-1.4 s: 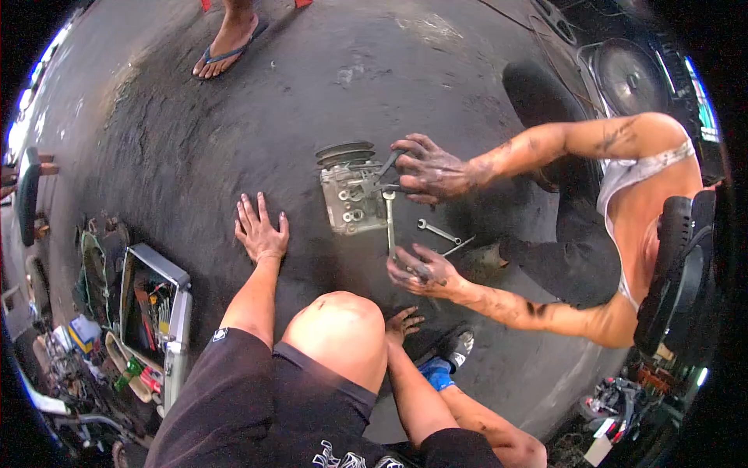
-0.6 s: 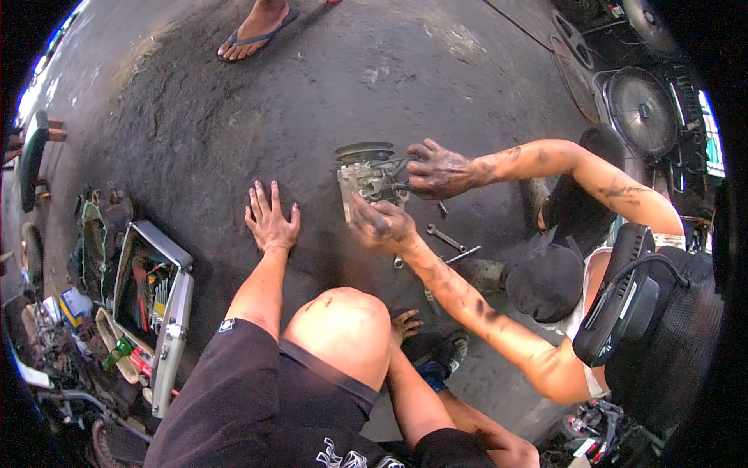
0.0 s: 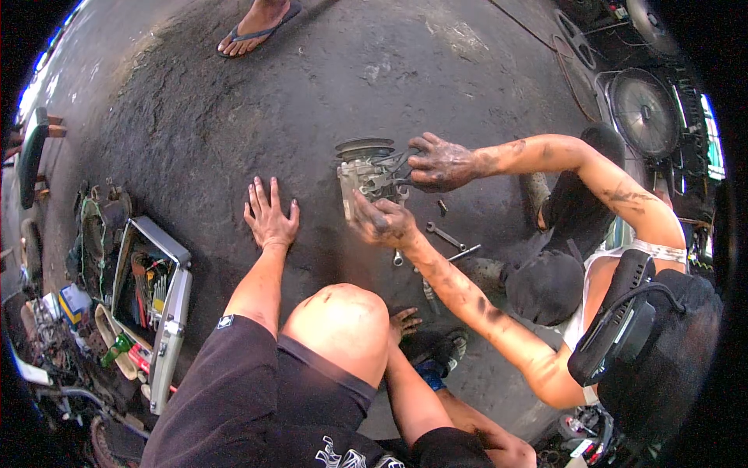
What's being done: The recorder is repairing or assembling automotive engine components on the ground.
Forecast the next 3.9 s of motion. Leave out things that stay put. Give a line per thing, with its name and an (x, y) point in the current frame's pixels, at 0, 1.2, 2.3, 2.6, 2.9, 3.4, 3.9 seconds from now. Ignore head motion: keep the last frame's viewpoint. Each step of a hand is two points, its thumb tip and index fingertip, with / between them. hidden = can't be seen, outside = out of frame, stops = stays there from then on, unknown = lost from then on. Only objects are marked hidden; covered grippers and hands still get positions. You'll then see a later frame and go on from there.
right hand: (365, 312)/(414, 307) (370, 315)/(415, 310) (368, 313)/(416, 312) (387, 322)/(418, 308) (395, 312)/(419, 297) (395, 304)/(418, 295) (393, 304)/(416, 300)

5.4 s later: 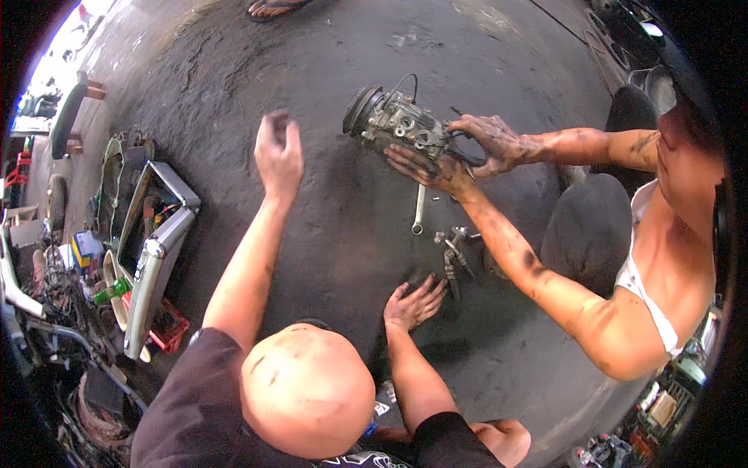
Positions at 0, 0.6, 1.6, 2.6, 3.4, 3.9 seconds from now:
left hand: (293, 123)/(288, 118) (307, 68)/(291, 58) (288, 188)/(273, 162) (289, 189)/(273, 164) unknown

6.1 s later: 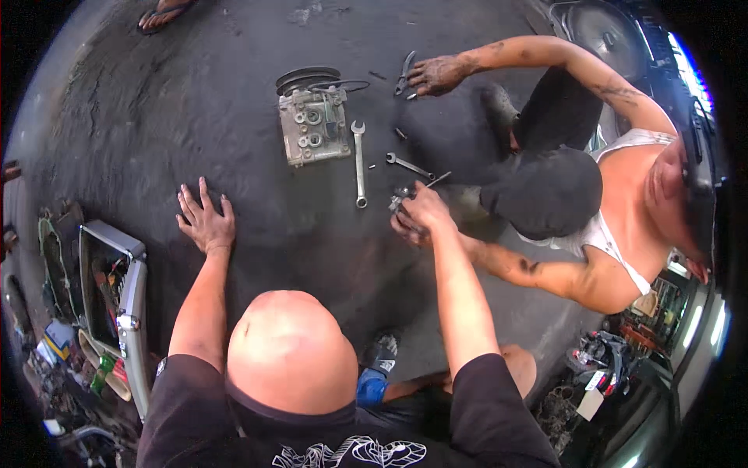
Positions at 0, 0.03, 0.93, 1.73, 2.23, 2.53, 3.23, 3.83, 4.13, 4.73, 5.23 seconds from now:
thick hose with metal elbow fitting: (399, 204) (398, 204) (475, 129) (378, 132) (371, 112) (379, 134) (360, 131) (356, 127) (347, 123) (330, 120) (335, 113)
right hand: (405, 200)/(418, 187) (402, 201)/(414, 185) (508, 143)/(525, 126) (376, 97)/(350, 89) (367, 143)/(362, 100) (393, 163)/(383, 131) (365, 147)/(361, 125) (370, 136)/(366, 120) (359, 132)/(365, 113) (333, 126)/(334, 113) (325, 121)/(327, 111)

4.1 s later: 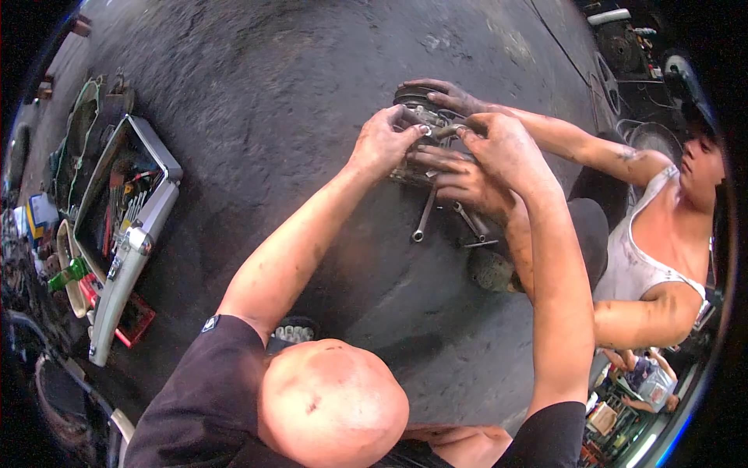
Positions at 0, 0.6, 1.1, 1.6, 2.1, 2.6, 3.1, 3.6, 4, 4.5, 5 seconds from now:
thick hose with metal elbow fitting: (448, 130) (433, 121) (441, 116) (443, 109) (439, 105) (439, 111) (439, 110) (442, 111) (444, 111) (442, 114) (481, 112)
thin hose with metal elbow fitting: (475, 220) (475, 220) (475, 220) (475, 220) (475, 220) (475, 220) (475, 220) (475, 220) (475, 220) (475, 220) (466, 134)
left hand: (420, 130)/(416, 126) (417, 117)/(408, 114) (415, 112)/(410, 111) (418, 106)/(411, 107) (416, 103)/(409, 103) (416, 105)/(409, 108) (415, 105)/(406, 106) (418, 107)/(408, 106) (417, 108)/(409, 110) (416, 113)/(404, 103) (412, 144)/(412, 123)
right hand: (465, 136)/(469, 125) (443, 122)/(443, 114) (438, 115)/(437, 111) (441, 108)/(439, 100) (440, 103)/(436, 96) (441, 107)/(438, 100) (437, 109)/(434, 102) (438, 112)/(432, 102) (437, 113)/(433, 103) (438, 111)/(433, 102) (468, 157)/(480, 127)

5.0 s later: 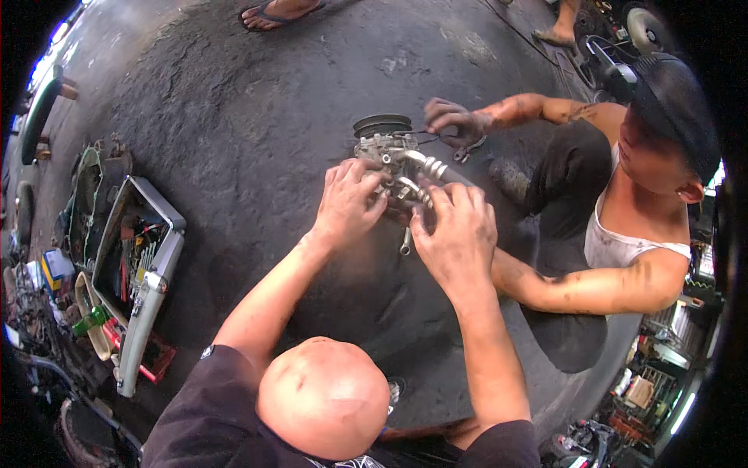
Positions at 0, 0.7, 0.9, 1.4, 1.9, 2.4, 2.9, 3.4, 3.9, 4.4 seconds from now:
thin hose with metal elbow fitting: (418, 194) (403, 188) (400, 192) (394, 194) (377, 174) (389, 180) (368, 186) stops
left hand: (378, 196)/(377, 176) (391, 176)/(383, 171) (388, 180)/(380, 173) (385, 179)/(378, 176) (377, 172)/(370, 168) (365, 166)/(352, 160) (312, 226)/(302, 214) (340, 272)/(316, 232) (346, 278)/(318, 234) (344, 260)/(320, 236)
right hand: (422, 212)/(434, 182) (404, 203)/(412, 174) (404, 205)/(413, 178) (396, 204)/(403, 174) (384, 197)/(394, 175) (522, 364)/(518, 343) (463, 213)/(466, 208) (444, 177)/(443, 172) (459, 155)/(472, 154) (425, 204)/(420, 203)

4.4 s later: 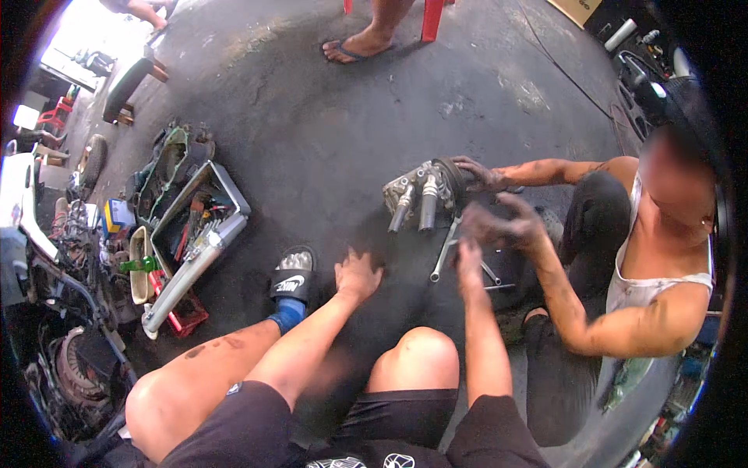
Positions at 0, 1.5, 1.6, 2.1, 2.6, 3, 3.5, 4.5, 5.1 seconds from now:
metal AC compressor with pulley: (422, 193) (434, 187) (436, 188) (433, 187) (434, 188) (428, 189) (431, 191) (423, 185) (421, 184)
left hand: (380, 275)/(364, 250) (427, 169)/(426, 158) (425, 172)/(426, 160) (422, 176)/(425, 164) (418, 168)/(425, 156) (403, 175)/(402, 166) (406, 189)/(403, 174) (396, 176)/(391, 167) (398, 176)/(390, 166)
right hand: (462, 239)/(459, 238) (458, 273)/(464, 265) (457, 274)/(465, 265) (454, 276)/(463, 266) (453, 275)/(460, 270) (452, 275)/(461, 269) (452, 278)/(459, 275) (444, 270)/(450, 268) (446, 268)/(451, 269)

